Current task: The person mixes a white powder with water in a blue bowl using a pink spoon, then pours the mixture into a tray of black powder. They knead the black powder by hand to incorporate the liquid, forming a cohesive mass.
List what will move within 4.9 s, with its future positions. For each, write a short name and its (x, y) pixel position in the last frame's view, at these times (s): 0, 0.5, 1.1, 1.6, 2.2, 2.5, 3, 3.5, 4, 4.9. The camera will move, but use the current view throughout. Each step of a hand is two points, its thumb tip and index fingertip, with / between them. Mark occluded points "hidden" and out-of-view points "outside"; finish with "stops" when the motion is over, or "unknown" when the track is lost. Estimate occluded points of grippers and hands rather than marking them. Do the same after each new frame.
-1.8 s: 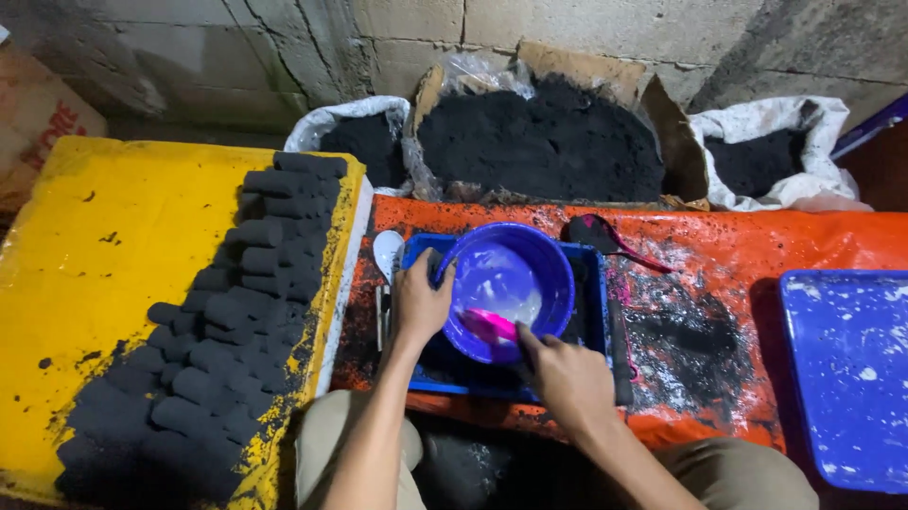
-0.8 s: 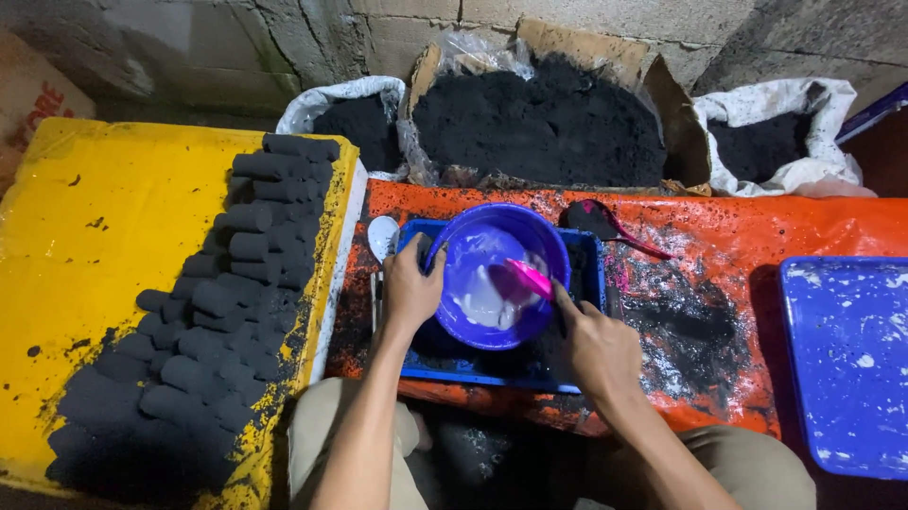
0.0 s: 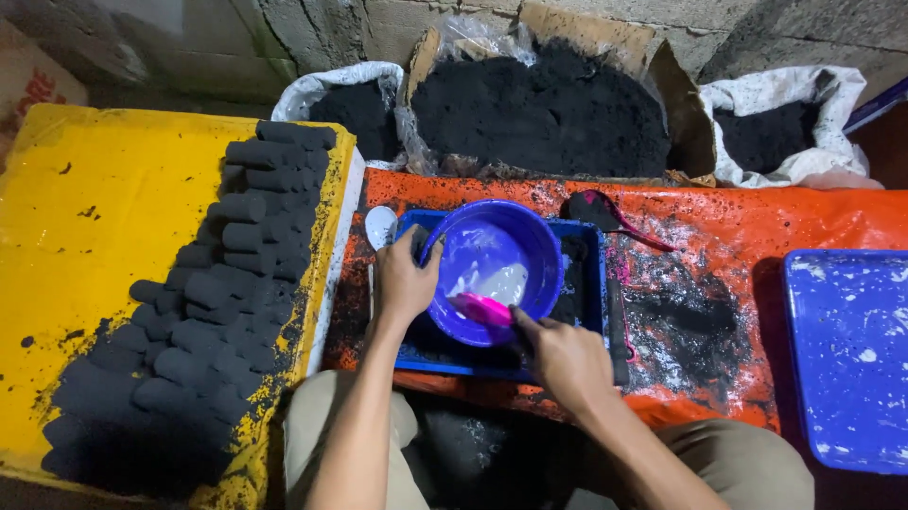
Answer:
round blue bowl: (494, 272) (498, 270) (498, 269) (504, 276) (512, 286) (499, 278) (508, 292) (501, 290) (508, 287) (499, 283)
pink mixing spoon: (497, 313) (508, 307) (538, 284) (521, 269) (533, 258) (506, 314) (487, 293) (481, 298) (534, 271) (489, 312)
left hand: (436, 242)/(431, 256) (429, 240)/(426, 253) (433, 239)/(421, 243) (440, 243)/(430, 239) (454, 250)/(441, 241) (439, 245)/(435, 242) (452, 254)/(444, 244) (449, 250)/(434, 239) (458, 248)/(446, 251) (442, 245)/(436, 251)
right hand: (533, 351)/(517, 318) (549, 355)/(528, 309) (574, 330)/(561, 290) (551, 318)/(538, 279) (564, 309)/(553, 270) (545, 348)/(528, 313) (528, 325)/(513, 303) (524, 333)/(503, 300) (567, 317)/(550, 273) (530, 350)/(513, 314)

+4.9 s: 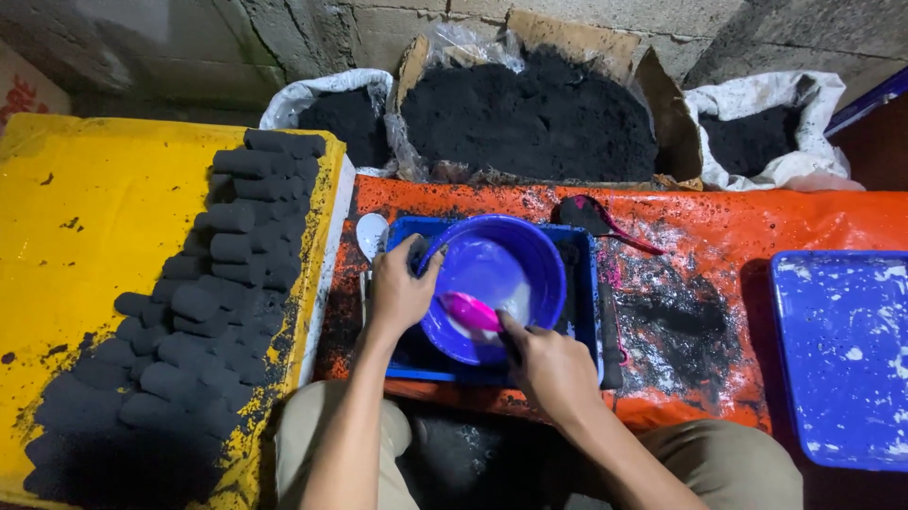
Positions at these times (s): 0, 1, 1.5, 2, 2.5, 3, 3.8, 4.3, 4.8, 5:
pink mixing spoon: (482, 317) (546, 268) (512, 295) (506, 327) (504, 297) (515, 275) (468, 302) (500, 269) (546, 290) (563, 280)
left hand: (434, 251)/(429, 257) (449, 258)/(439, 268) (445, 250)/(436, 265) (450, 257)/(437, 247) (452, 257)/(443, 256) (433, 253)/(422, 247) (432, 254)/(423, 267) (458, 262)/(442, 249) (423, 248)/(415, 261) (423, 248)/(416, 258)
right hand: (523, 355)/(506, 319) (579, 319)/(564, 280) (539, 347)/(534, 308) (537, 353)/(526, 321) (535, 342)/(523, 314) (540, 321)/(531, 286) (507, 337)/(491, 312) (532, 314)/(522, 286) (576, 336)/(567, 304) (592, 317)/(583, 290)

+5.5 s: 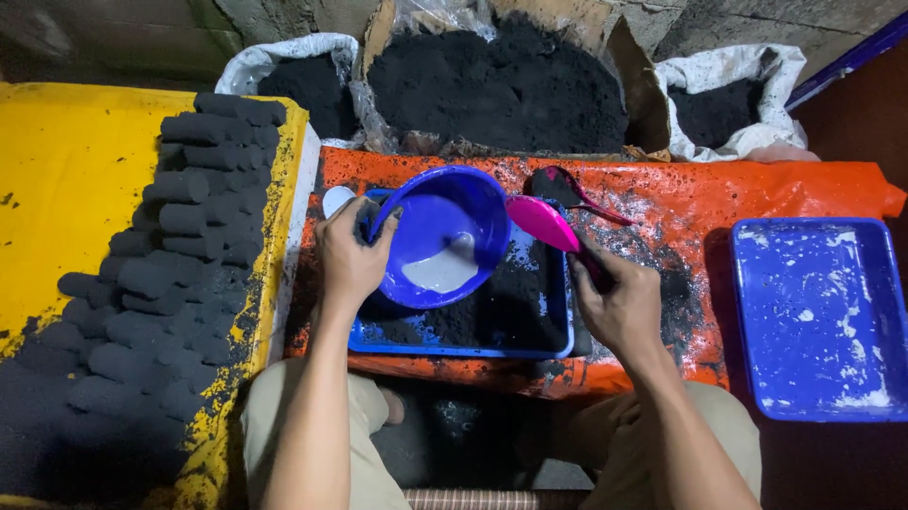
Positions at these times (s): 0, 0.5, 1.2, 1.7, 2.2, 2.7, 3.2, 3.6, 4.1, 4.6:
round blue bowl: (441, 237) (442, 232) (454, 221) (473, 218) (475, 212) (658, 232) (676, 253) stops
pink mixing spoon: (555, 232) (535, 250) (530, 259) (492, 249) (553, 221) (706, 237) (697, 277) (687, 280) stops
black powder mixture: (490, 312) (490, 312) (490, 312) (490, 312) (490, 312) (490, 312) (490, 312) (490, 312) (411, 228) (447, 264)
left hand: (387, 212)/(379, 230) (400, 212)/(389, 227) (412, 214)/(403, 233) (430, 244)/(412, 264) (410, 211)/(399, 238) (442, 215)/(434, 210) (406, 268)/(389, 252) (416, 231)/(403, 213) (441, 241)/(430, 207) (453, 257)/(447, 247)
right hand: (571, 269)/(570, 268) (555, 284)/(552, 262) (552, 292)/(548, 269) (540, 275)/(517, 257) (570, 248)/(571, 237) (705, 260)/(720, 262) (695, 306)/(711, 308) (511, 254)/(526, 236) (441, 235)/(451, 206) (464, 266)/(471, 257)

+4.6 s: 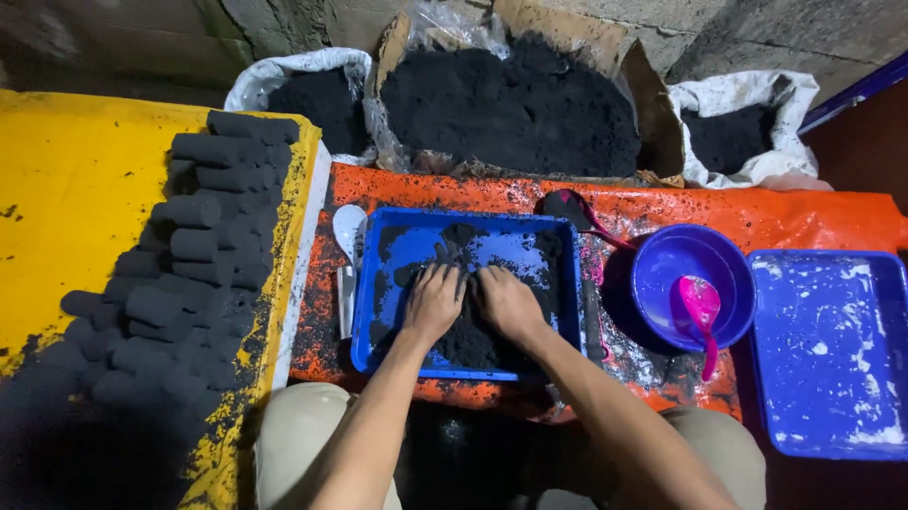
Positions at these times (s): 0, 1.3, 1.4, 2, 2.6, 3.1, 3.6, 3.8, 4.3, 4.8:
black powder mixture: (470, 309) (477, 300) (474, 304) (485, 303) (492, 310) (477, 304) (486, 290) (485, 281) (486, 278) (495, 283)
left hand: (464, 281)/(457, 270) (464, 283)/(460, 267) (465, 287)/(461, 275) (454, 281)/(454, 265) (461, 343)/(465, 284) (454, 328)/(472, 294) (455, 302)/(458, 273) (455, 289)/(456, 257) (442, 287)/(451, 256) (449, 300)/(462, 257)
right hand: (474, 290)/(481, 281) (467, 314)/(470, 274) (475, 303)/(476, 284) (496, 308)/(488, 267) (522, 320)/(522, 266) (488, 329)/(479, 289) (508, 310)/(500, 279) (506, 305)/(498, 267) (512, 285)/(505, 270) (511, 279)/(504, 262)

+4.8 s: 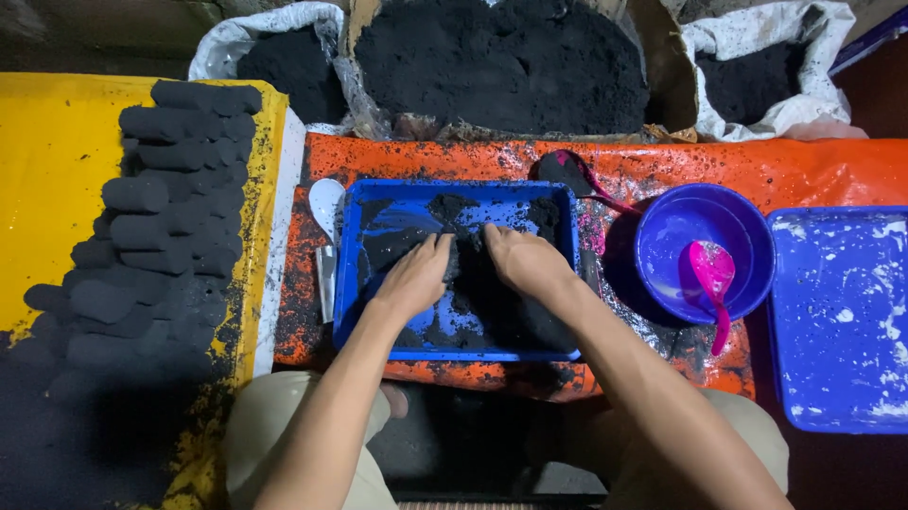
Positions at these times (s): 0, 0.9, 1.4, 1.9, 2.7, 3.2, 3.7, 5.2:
black powder mixture: (471, 266) (475, 270) (465, 268) (428, 255) (424, 276) (443, 275) (458, 284) (463, 292)
left hand: (435, 282)/(448, 234) (438, 287)/(462, 249) (435, 278)/(429, 242) (420, 253)/(384, 210) (427, 297)/(388, 260) (425, 303)/(381, 257) (451, 301)/(447, 244) (429, 323)/(447, 249)
right hand: (503, 255)/(496, 237) (497, 269)/(481, 236) (498, 249)/(501, 229) (442, 252)/(439, 204) (392, 241)/(377, 214) (450, 263)/(447, 243) (463, 282)/(460, 257) (531, 329)/(535, 301)

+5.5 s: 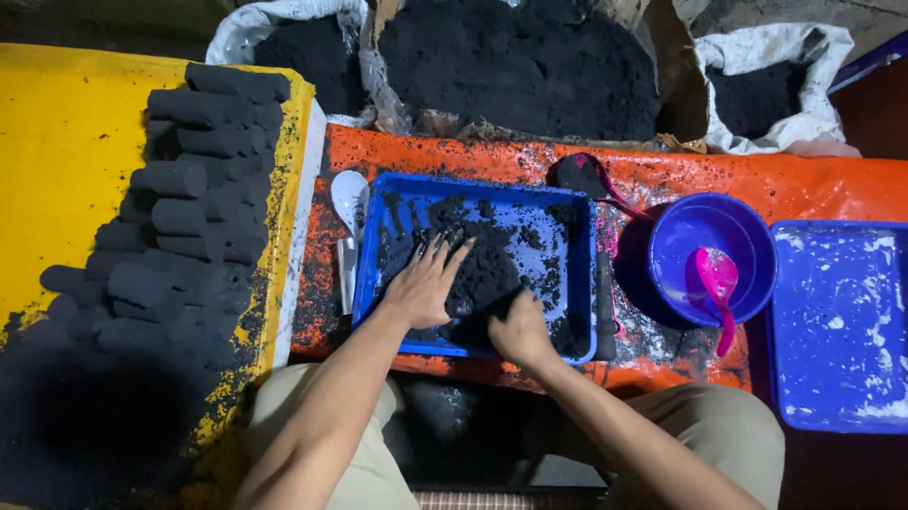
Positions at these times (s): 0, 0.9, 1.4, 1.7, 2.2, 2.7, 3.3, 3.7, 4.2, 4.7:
black powder mixture: (480, 278) (471, 274) (493, 265) (496, 251) (496, 250) (493, 240) (496, 249) (451, 273) (457, 276) (476, 257)
left hand: (450, 318)/(469, 245) (455, 284)/(466, 239) (476, 275)/(484, 255) (487, 275)/(487, 238) (488, 263)/(496, 231) (490, 272)/(490, 198) (469, 266)/(484, 223) (421, 253)/(432, 224) (402, 227)/(400, 207) (408, 205)/(401, 176)
right hand: (491, 317)/(525, 289) (465, 271)/(473, 234) (492, 264)/(488, 236) (505, 256)/(511, 246) (486, 263)/(482, 235) (512, 257)/(506, 240) (511, 262)/(508, 240) (467, 304)/(458, 253) (436, 257)/(429, 216) (395, 263)/(391, 230)

